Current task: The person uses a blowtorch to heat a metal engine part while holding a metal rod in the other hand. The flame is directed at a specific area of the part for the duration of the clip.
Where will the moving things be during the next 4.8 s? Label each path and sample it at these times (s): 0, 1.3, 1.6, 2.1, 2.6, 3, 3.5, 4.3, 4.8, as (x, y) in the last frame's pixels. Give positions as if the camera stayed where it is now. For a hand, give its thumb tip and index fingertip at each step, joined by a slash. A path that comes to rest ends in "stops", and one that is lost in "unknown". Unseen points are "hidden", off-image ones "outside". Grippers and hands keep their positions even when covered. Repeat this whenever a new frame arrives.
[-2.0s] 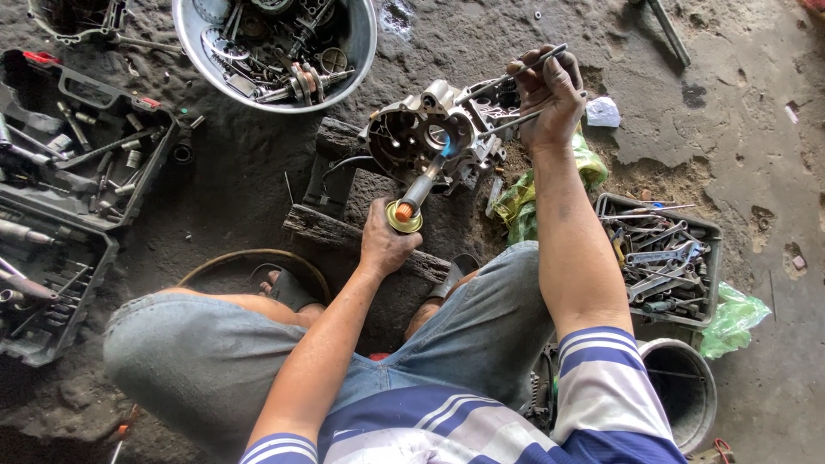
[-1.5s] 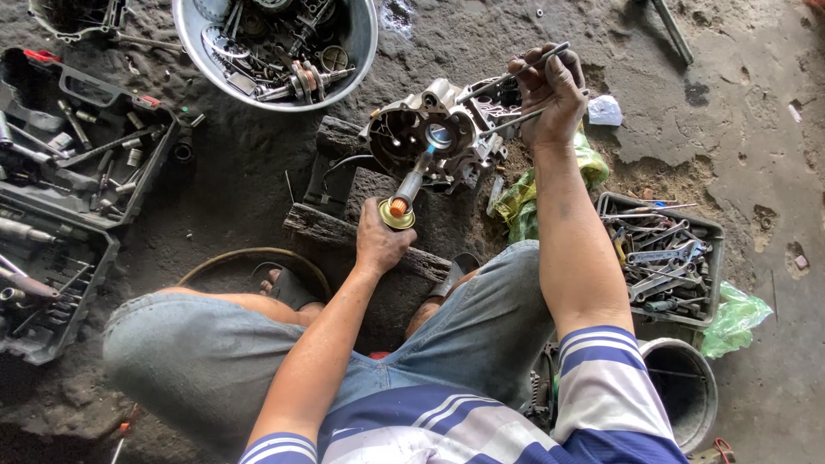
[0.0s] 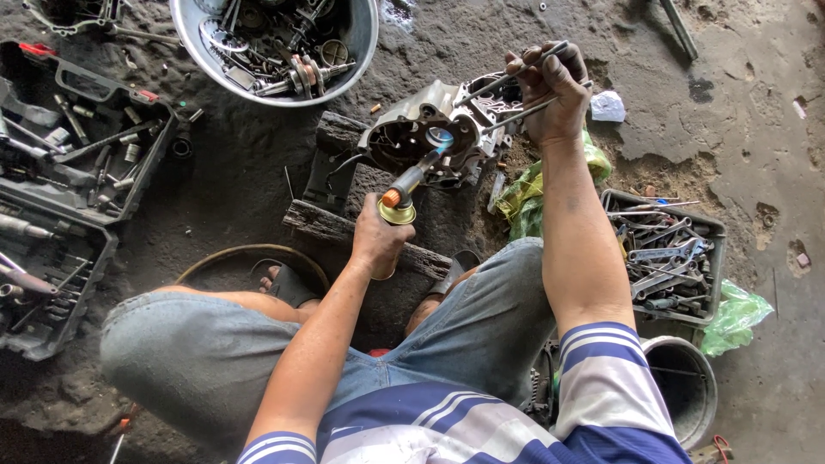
blowtorch with yellow gas canister: (397, 206) (388, 204) (382, 203) (380, 202) (388, 207) (391, 207) (382, 204) (397, 209) (394, 208)
left hand: (410, 228)/(390, 209) (402, 225)/(382, 204) (397, 224)/(375, 203) (395, 224)/(371, 203) (402, 229)/(379, 208) (404, 229)/(381, 208) (398, 225)/(374, 205) (411, 231)/(389, 206) (407, 229)/(384, 207)
right hand: (548, 58)/(549, 56) (526, 55)/(525, 52) (509, 52)/(510, 48) (501, 50)/(500, 47) (500, 51)/(500, 46) (501, 54)/(501, 47) (502, 54)/(503, 47) (516, 56)/(513, 50) (526, 54)/(523, 48)

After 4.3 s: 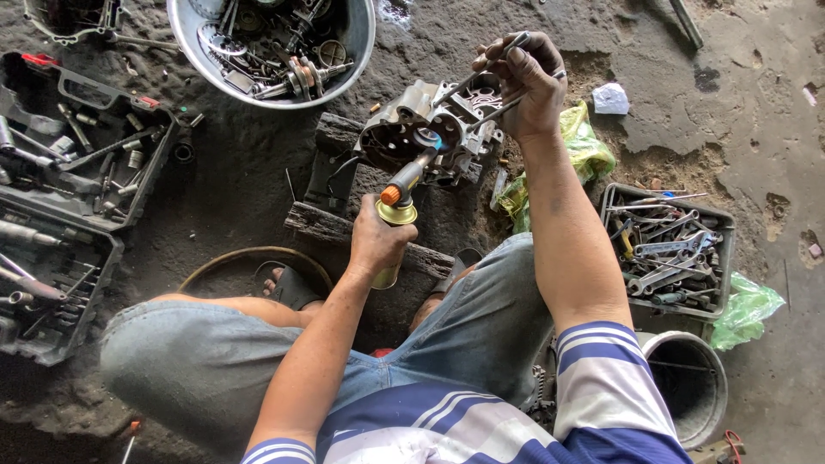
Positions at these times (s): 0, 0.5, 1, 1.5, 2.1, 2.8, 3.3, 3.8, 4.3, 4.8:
blowtorch with yellow gas canister: (396, 209) (392, 207) (399, 210) (399, 207) (398, 205) (398, 184) (390, 178) (379, 181) (359, 191) (363, 211)
metal engine crankcase with long studs: (429, 133) (431, 132) (432, 132) (432, 132) (433, 130) (430, 110) (429, 104) (432, 114) (415, 122) (415, 127)
left hand: (410, 230)/(388, 206) (406, 229)/(383, 207) (412, 232)/(390, 208) (413, 231)/(391, 203) (413, 226)/(390, 202) (423, 206)/(407, 180) (413, 192)/(401, 169) (405, 192)/(390, 171) (374, 203)/(362, 188) (377, 223)/(369, 211)
right hand: (510, 52)/(507, 46) (520, 50)/(517, 44) (524, 52)/(519, 46) (526, 51)/(521, 45) (526, 50)/(524, 46) (612, 79)/(608, 69) (608, 82)/(605, 75) (605, 83)/(603, 77) (582, 75)/(573, 63) (580, 67)/(567, 55)

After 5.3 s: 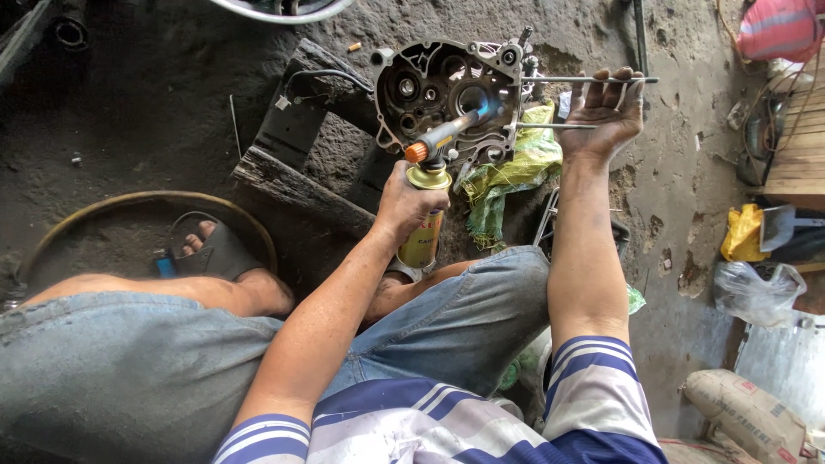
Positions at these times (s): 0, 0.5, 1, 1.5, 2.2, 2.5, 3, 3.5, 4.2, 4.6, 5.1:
left hand: (443, 200)/(433, 179) (445, 191)/(432, 169) (436, 194)/(427, 186) (435, 206)/(423, 201) (448, 197)/(446, 184) (450, 189)/(447, 168) (449, 183)/(446, 161) (446, 180)/(434, 156) (440, 180)/(427, 161) (437, 190)/(429, 182) (437, 195)/(426, 189)

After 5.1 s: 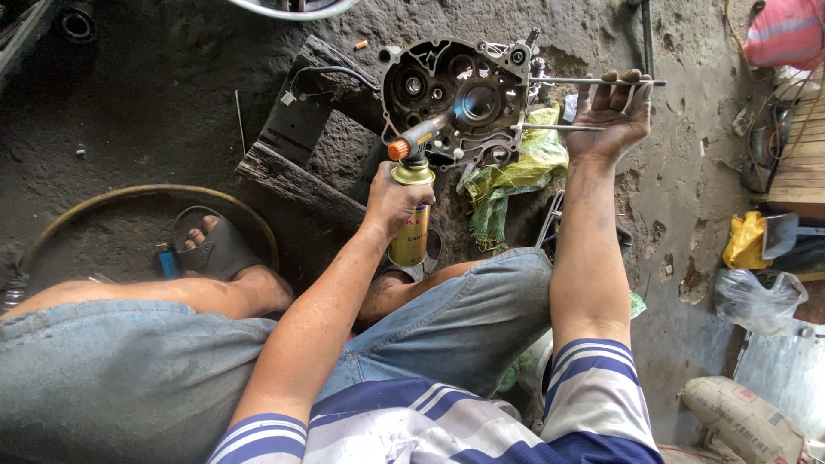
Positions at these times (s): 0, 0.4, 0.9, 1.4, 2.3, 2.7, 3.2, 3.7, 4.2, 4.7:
blowtorch with yellow gas canister: (412, 182) (414, 184) (422, 188) (428, 185) (431, 177) (429, 172) (423, 168) (414, 169) (414, 177) (423, 180)
left hand: (431, 199)/(421, 192) (433, 202)/(424, 188) (438, 206)/(433, 198) (445, 203)/(439, 189) (450, 194)/(438, 168) (446, 189)/(439, 165) (442, 185)/(433, 169) (433, 186)/(423, 178) (431, 194)/(420, 183) (439, 197)/(427, 176)

